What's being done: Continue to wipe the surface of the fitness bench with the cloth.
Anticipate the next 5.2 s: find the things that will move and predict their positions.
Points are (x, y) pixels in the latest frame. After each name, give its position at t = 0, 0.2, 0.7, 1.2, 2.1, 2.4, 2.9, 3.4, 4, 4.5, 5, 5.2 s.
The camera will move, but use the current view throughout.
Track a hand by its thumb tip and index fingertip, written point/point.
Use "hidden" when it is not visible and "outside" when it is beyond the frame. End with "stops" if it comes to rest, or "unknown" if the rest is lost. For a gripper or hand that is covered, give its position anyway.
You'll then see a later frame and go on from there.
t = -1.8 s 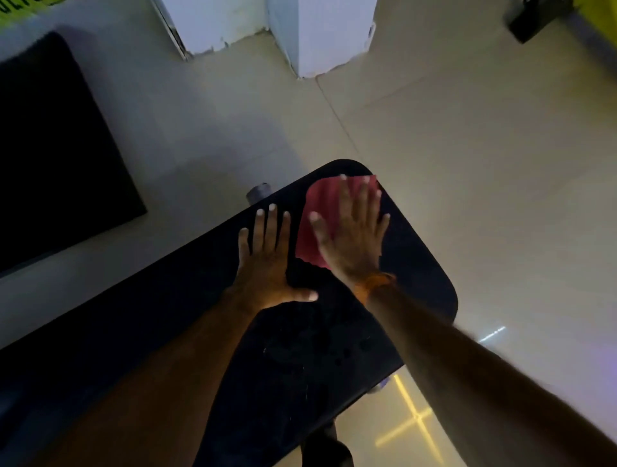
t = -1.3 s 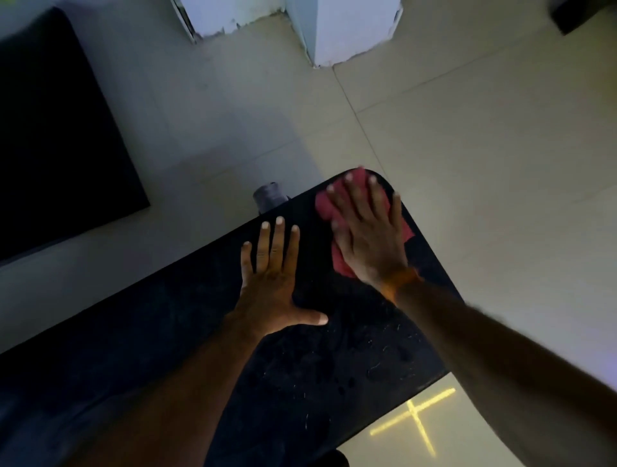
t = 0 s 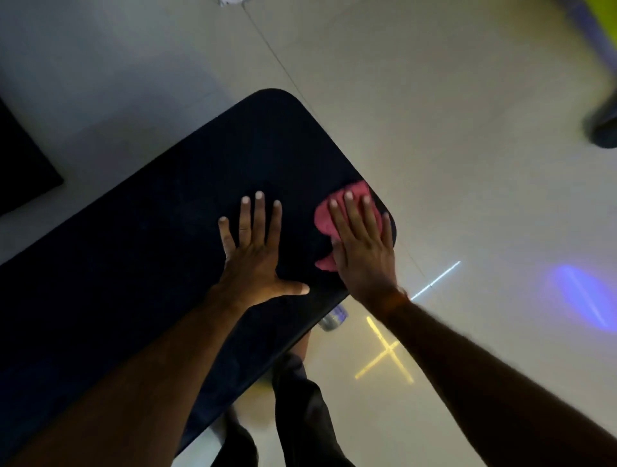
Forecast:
red cloth: (343, 221) (356, 224) (307, 288) (266, 278) (176, 250) (148, 204) (130, 235) (102, 222) (212, 298) (205, 353) (162, 384) (137, 372)
left hand: (313, 289)/(270, 200) (312, 289)/(271, 201) (261, 347)/(247, 256) (211, 355)/(181, 257) (185, 330)/(118, 240) (184, 329)/(109, 242) (149, 354)/(62, 293) (119, 384)/(24, 324) (146, 435)/(80, 350) (154, 436)/(91, 355) outside/(86, 375) (121, 466)/(67, 387)
right hand: (339, 237)/(342, 202) (356, 225)/(365, 195) (294, 306)/(308, 270) (266, 276)/(271, 239) (184, 259)/(155, 226) (145, 214)/(131, 175) (130, 245)/(101, 209) (91, 231)/(77, 192) (210, 304)/(206, 267) (198, 366)/(203, 327) (164, 388)/(143, 358) (134, 384)/(121, 347)

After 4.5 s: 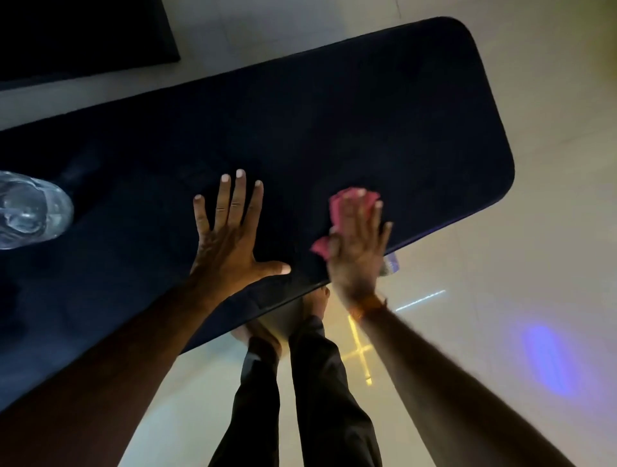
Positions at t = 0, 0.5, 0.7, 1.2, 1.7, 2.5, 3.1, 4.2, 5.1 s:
red cloth: (345, 220) (304, 232) (290, 213) (243, 178) (201, 109) (125, 158) (160, 257) (201, 296) (199, 293)
left hand: (294, 270)/(254, 186) (280, 288)/(247, 200) (267, 282)/(231, 204) (204, 242)/(158, 198) (204, 246)/(148, 201) (204, 260)/(131, 227) (200, 304)/(120, 270) (188, 338)/(139, 290) (169, 322)/(114, 287)
right hand: (337, 228)/(349, 197) (301, 238)/(299, 202) (283, 223)/(286, 185) (243, 191)/(233, 147) (193, 115)/(193, 74) (128, 158)/(90, 131) (174, 266)/(130, 248) (208, 313)/(176, 277) (195, 310)/(178, 267)

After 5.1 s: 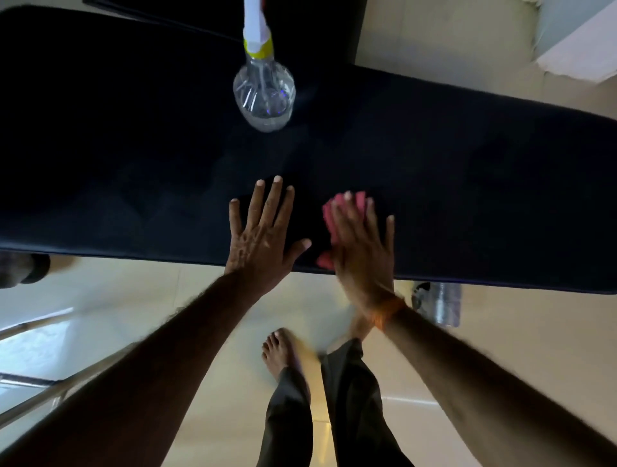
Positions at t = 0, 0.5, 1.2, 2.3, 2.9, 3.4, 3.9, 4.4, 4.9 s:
red cloth: (340, 227) (407, 222) (468, 165) (520, 249) (410, 222) (333, 216) (311, 172) (330, 81) (400, 107)
left hand: (306, 237)/(284, 188) (353, 235)/(342, 190) (426, 193)/(419, 155) (431, 254)/(437, 206) (348, 255)/(340, 206) (315, 246)/(292, 200) (316, 201)/(279, 169) (346, 187)/(307, 147) (375, 177)/(349, 124)
right hand: (328, 240)/(337, 198) (414, 206)/(420, 172) (477, 154)/(484, 130) (529, 241)/(548, 230) (409, 226)/(411, 192) (328, 232)/(328, 196) (318, 181)/(302, 148) (331, 85)/(327, 55) (399, 115)/(399, 86)

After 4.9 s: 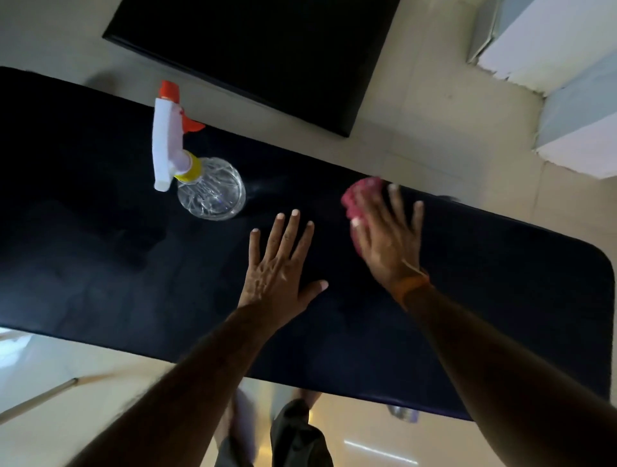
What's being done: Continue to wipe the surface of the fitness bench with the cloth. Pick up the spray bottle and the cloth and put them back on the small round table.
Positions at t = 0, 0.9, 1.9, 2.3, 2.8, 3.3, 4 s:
red cloth: (362, 210) (311, 314) (281, 281) outside hidden hidden hidden
clear spray bottle with white and orange trigger: (198, 175) (198, 175) (219, 179) outside hidden hidden hidden
left hand: (323, 280)/(304, 223) (272, 318)/(267, 264) (228, 170)/(215, 174) outside unknown
right hand: (360, 219)/(365, 188) (308, 338)/(310, 300) (272, 288)/(294, 251) outside/(191, 350) unknown

